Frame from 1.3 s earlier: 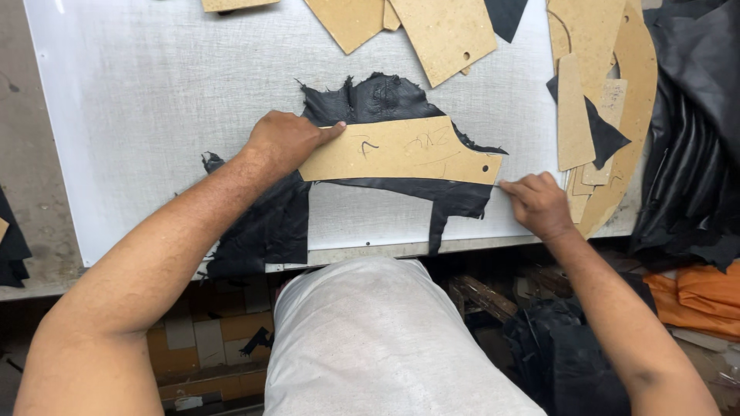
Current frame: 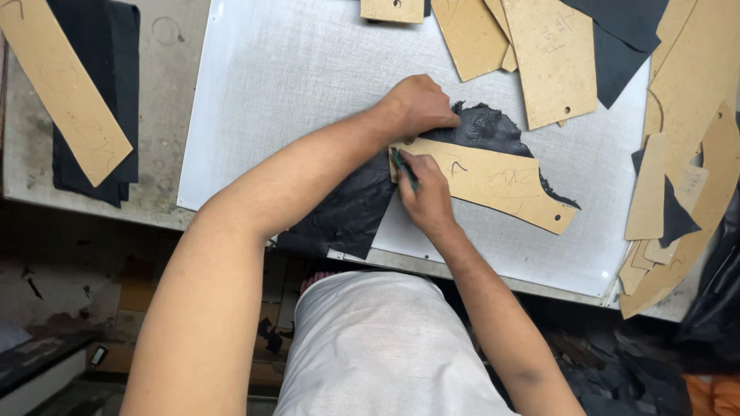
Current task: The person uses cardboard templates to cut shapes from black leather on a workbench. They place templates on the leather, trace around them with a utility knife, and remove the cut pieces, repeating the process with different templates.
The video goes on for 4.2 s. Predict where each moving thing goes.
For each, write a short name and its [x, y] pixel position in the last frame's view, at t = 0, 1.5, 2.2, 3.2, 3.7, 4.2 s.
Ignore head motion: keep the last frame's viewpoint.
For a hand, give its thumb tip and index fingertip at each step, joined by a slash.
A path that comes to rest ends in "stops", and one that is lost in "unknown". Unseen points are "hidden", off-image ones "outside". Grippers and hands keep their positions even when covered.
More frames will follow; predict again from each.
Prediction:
teal utility knife: [404, 168] [565, 260] [602, 248] [592, 214] [451, 211] [459, 205]
long cardboard template with curved notch: [486, 180] [443, 58] stops
long black leather panel with curved notch: hidden [520, 188] [520, 188] [513, 174] [515, 178] [508, 178]
ragged black leather remnant: [345, 214] [345, 214] [345, 214] [333, 195] stops
ragged black leather offcut: [486, 128] [520, 179] hidden hidden hidden hidden
left hand: [422, 129]/[440, 125] [488, 239]/[476, 227] [460, 202]/[430, 151] [418, 177]/[412, 161] [424, 176]/[412, 174] [424, 188]/[424, 134]
right hand: [402, 173]/[403, 152] [547, 250]/[552, 240] [579, 247]/[577, 243] [582, 203]/[586, 193] [444, 213]/[440, 201] [456, 214]/[452, 194]

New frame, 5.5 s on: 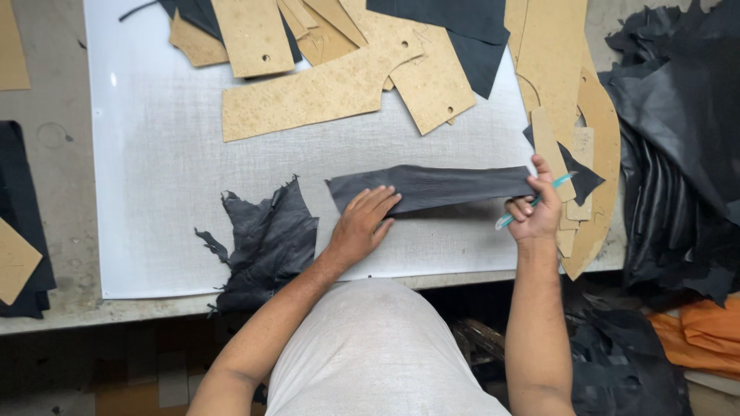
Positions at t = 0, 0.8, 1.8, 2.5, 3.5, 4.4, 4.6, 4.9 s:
teal utility knife: [536, 200] [391, 112] [473, 220] [446, 173] [441, 199] [479, 194] [430, 196] [460, 156]
long cardboard template with curved notch: [318, 92] [315, 84] [546, 135] stops
long black leather panel with curved notch: [434, 187] [331, 100] [549, 93] stops
ragged black leather remnant: [266, 245] [266, 245] [384, 194] [376, 179] [360, 203] [348, 197] [372, 202] [374, 202]
left hand: [394, 221]/[399, 199] [273, 117]/[259, 86] [361, 172]/[352, 144] [316, 192]/[312, 181] [369, 260]/[366, 251] [411, 245]/[403, 190] [362, 192]/[337, 149] [342, 183]/[325, 163]
right hand: [533, 175]/[536, 155] [374, 98]/[380, 116] [468, 180]/[453, 182] [424, 186]/[444, 160] [425, 198]/[429, 189] [463, 174]/[462, 177] [419, 192]/[408, 189] [450, 156]/[447, 143]

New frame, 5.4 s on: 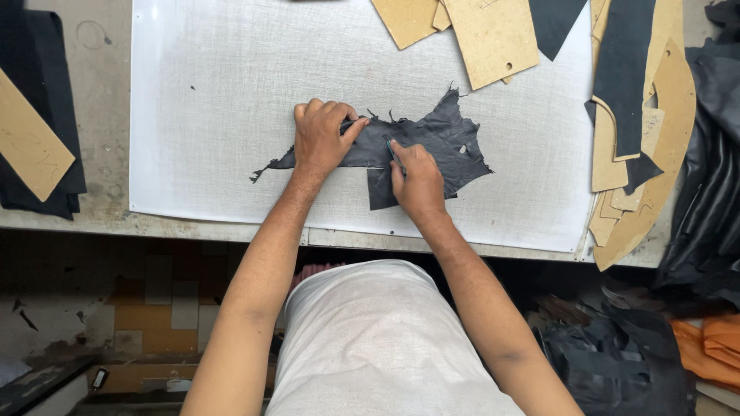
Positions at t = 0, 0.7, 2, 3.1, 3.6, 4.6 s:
teal utility knife: [397, 159] [415, 163] [462, 196] [384, 175] [385, 175] [468, 209]
ragged black leather remnant: [382, 150] [386, 151] [414, 158] [367, 126] [367, 126] [443, 201]
small square black leather piece: hidden hidden [432, 166] [29, 99] [25, 100] hidden
long rectangular cardboard template: [31, 139] [31, 139] [31, 139] [31, 139] outside hidden
left hand: [369, 123]/[353, 122] [364, 122]/[348, 118] [426, 141]/[409, 142] [36, 118]/outside outside [353, 186]/[354, 151]
right hand: [393, 164]/[391, 142] [422, 174]/[415, 155] [460, 201]/[462, 184] [362, 173]/[362, 166] [366, 171]/[365, 166] [462, 217]/[468, 216]

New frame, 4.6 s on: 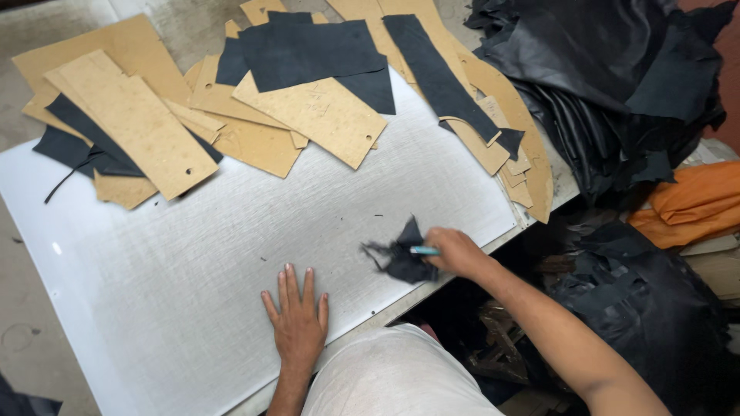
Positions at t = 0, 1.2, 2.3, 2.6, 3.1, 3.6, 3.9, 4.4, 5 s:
teal utility knife: [424, 250] [552, 118] [561, 163] [506, 148] [490, 157] stops
long cardboard template with curved notch: hidden [492, 63] [509, 95] [485, 108] [502, 141] stops
long black leather panel with curved notch: [437, 75] [496, 66] [507, 85] [504, 77] [515, 119] stops
large black leather hide: hidden hidden hidden hidden hidden [671, 325] [671, 325] [736, 344] [342, 295]
left hand: [325, 296]/[307, 270] [340, 285]/[323, 262] [346, 281]/[327, 260] [347, 277]/[328, 255] [342, 289]/[321, 266] [404, 284]/[392, 241] [421, 315]/[427, 283] [419, 310]/[423, 287] [278, 308]/[267, 285]
right hand: [425, 259]/[428, 256] [539, 125]/[547, 97] [548, 157]/[551, 146] [502, 144]/[503, 130] [458, 162]/[477, 134] [423, 326]/[415, 319] [610, 367]/[643, 347] outside [443, 267]/[457, 244]

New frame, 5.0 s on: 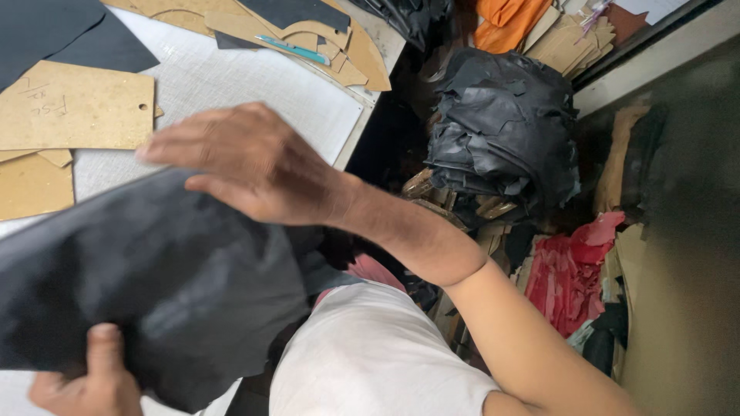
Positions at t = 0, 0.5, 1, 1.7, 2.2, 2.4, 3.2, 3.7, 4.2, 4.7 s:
large black leather hide: [150, 283] [62, 347] outside stops
small ragged triangular black leather piece: hidden hidden [295, 195] [191, 295] [178, 355] [197, 368] [216, 326] [223, 250] [208, 234] [209, 239]
right hand: [202, 195]/[169, 166] [472, 109]/[480, 104] [304, 197]/[295, 187] [238, 316]/[230, 303] [230, 366]/[217, 363] [250, 373]/[238, 367] [254, 357]/[242, 337] [260, 196]/[257, 185] [258, 186]/[264, 180] [250, 183]/[253, 181]

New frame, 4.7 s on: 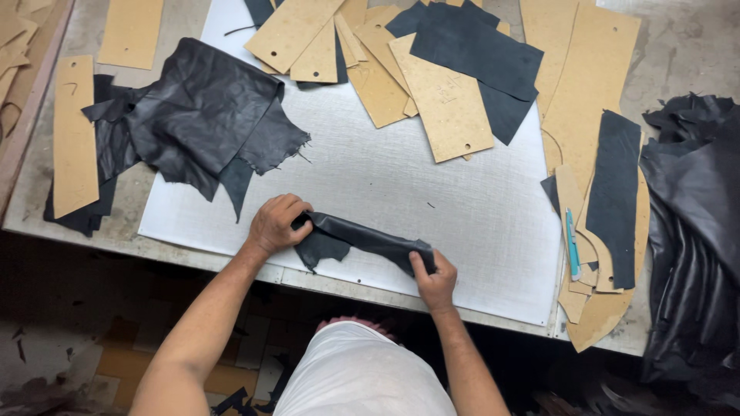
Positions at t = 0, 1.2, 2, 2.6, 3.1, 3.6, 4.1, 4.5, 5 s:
teal utility knife: [572, 244] [572, 244] [572, 244] [599, 276] [623, 287] [569, 251] [604, 245] [489, 253] [447, 254]
long cardboard template with curved notch: [599, 242] [599, 242] [599, 242] [599, 242] [599, 247] [572, 216] stops
long black leather panel with curved notch: [614, 194] [614, 194] [614, 194] [614, 194] [616, 191] [597, 171] [580, 158] stops
small ragged triangular black leather piece: [356, 240] [348, 199] [355, 205] [365, 200] stops
small tapered cardboard template: [572, 210] [572, 210] [572, 210] [572, 210] [572, 210] [572, 210] [568, 218] [473, 225] [382, 212]
left hand: [308, 220]/[308, 209] [288, 208]/[276, 211] [434, 283]/[441, 229] [343, 222]/[331, 189] [343, 222]/[331, 190] [324, 212]/[325, 189] [304, 210]/[301, 194] [390, 253]/[389, 229] [353, 221]/[348, 194]
right hand: [414, 252]/[416, 254] [426, 210]/[432, 211] [526, 229]/[531, 219] [590, 270]/[595, 254] [601, 273]/[642, 269] [555, 242]/[572, 229] [576, 245]/[595, 237] [458, 239]/[468, 233] [424, 248]/[436, 227]

